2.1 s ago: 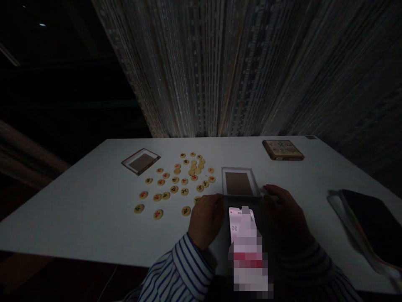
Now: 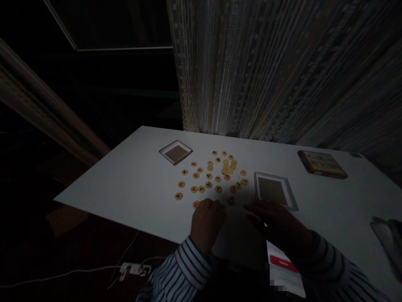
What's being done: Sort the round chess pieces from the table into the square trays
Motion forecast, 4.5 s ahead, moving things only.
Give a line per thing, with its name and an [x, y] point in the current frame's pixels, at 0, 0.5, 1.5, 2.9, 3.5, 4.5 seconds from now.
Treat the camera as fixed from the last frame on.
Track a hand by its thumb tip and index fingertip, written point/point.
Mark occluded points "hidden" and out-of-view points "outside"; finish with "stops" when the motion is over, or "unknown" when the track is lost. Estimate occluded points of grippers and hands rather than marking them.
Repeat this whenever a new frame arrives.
round wooden chess piece with dark character: [236, 206] [250, 206] hidden hidden hidden hidden
left hand: [223, 213]/[221, 207] [248, 216]/[252, 205] [268, 200]/[270, 195] [261, 204]/[266, 201] stops
right hand: [248, 216]/[241, 210] [257, 209]/[250, 205] [302, 204]/[294, 197] [292, 203]/[288, 201] [292, 203]/[285, 200] [295, 202]/[288, 201]

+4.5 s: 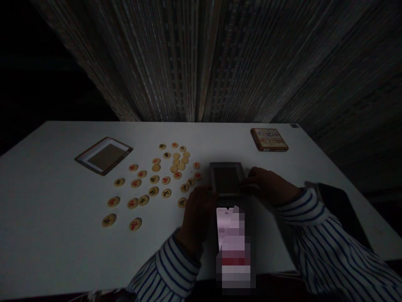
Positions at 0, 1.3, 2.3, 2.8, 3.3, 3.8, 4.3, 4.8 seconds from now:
round wooden chess piece with dark character: [183, 202] [185, 202] [220, 192] [238, 187] [241, 190] [240, 188] [238, 190] [236, 191]
left hand: [212, 200]/[218, 195] [185, 208]/[183, 199] [231, 207]/[235, 200] [240, 187]/[240, 187] [237, 188]/[236, 193] [233, 187]/[235, 192] [234, 188]/[234, 195] [235, 190]/[235, 196]
right hand: [245, 188]/[239, 187] [214, 203]/[208, 201] [234, 203]/[226, 201] [268, 189]/[260, 186] [261, 185]/[253, 182] [251, 187]/[245, 182] [244, 188]/[239, 189] [244, 188]/[239, 189]

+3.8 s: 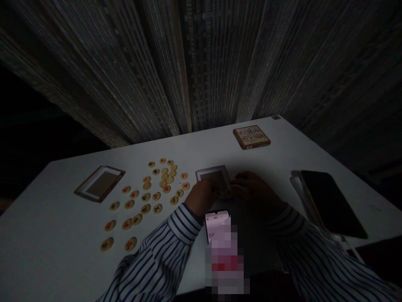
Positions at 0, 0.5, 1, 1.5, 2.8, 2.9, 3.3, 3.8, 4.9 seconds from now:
round wooden chess piece with dark character: [107, 244] [107, 244] [107, 244] [107, 244] [107, 244] [107, 244] [107, 244] [106, 247] [156, 212]
left hand: [217, 192]/[221, 196] [219, 192]/[221, 199] [219, 194]/[221, 200] [203, 200]/[208, 198] [127, 257]/[127, 249] [124, 258]/[121, 251] [125, 251]/[126, 243] [100, 255]/[97, 247] [158, 239]/[161, 222]
right hand: [233, 188]/[229, 184] [229, 191]/[226, 192] [229, 191]/[226, 192] [237, 189]/[231, 181] unknown

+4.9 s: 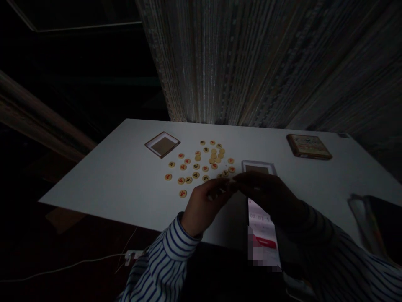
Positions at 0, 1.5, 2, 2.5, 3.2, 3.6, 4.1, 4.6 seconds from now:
round wooden chess piece with dark character: [225, 174] hidden hidden hidden hidden hidden [262, 185] hidden
left hand: [230, 193]/[232, 182] [243, 179]/[244, 174] [243, 181]/[247, 178] [244, 180]/[246, 176] [245, 180]/[248, 177] [245, 181]/[249, 177] [237, 190]/[240, 185] [187, 188]/[187, 182]
right hand: [236, 185]/[230, 182] [259, 183]/[258, 187] [257, 184]/[257, 189] [255, 184]/[255, 189] [260, 184]/[258, 190] [262, 182]/[257, 186] [272, 176]/[264, 175] [221, 179]/[214, 181]

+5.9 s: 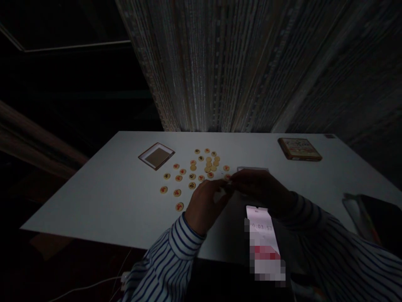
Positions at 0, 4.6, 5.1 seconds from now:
left hand: [228, 195]/[228, 185] [167, 183]/[166, 176] [168, 176]/[168, 174]
right hand: [231, 186]/[229, 184] [222, 185]/[217, 182] [215, 183]/[210, 181]

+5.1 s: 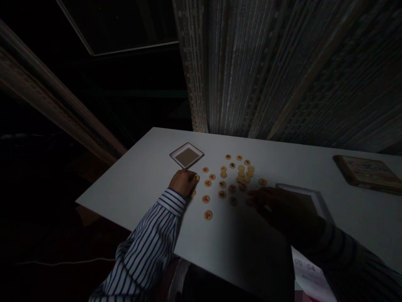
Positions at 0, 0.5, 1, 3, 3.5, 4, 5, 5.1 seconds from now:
round wooden chess piece with dark character: [197, 178] [262, 203] hidden hidden hidden [292, 211] stops
left hand: [197, 179]/[197, 177] [261, 212]/[258, 203] [295, 221]/[296, 222] [284, 220]/[285, 220] [280, 223]/[284, 218] [276, 228]/[278, 223] [275, 228]/[278, 226] [273, 229]/[277, 227]
right hand: [257, 201]/[249, 196] [271, 211]/[263, 207] [306, 223]/[295, 223] [289, 209]/[285, 211] unknown

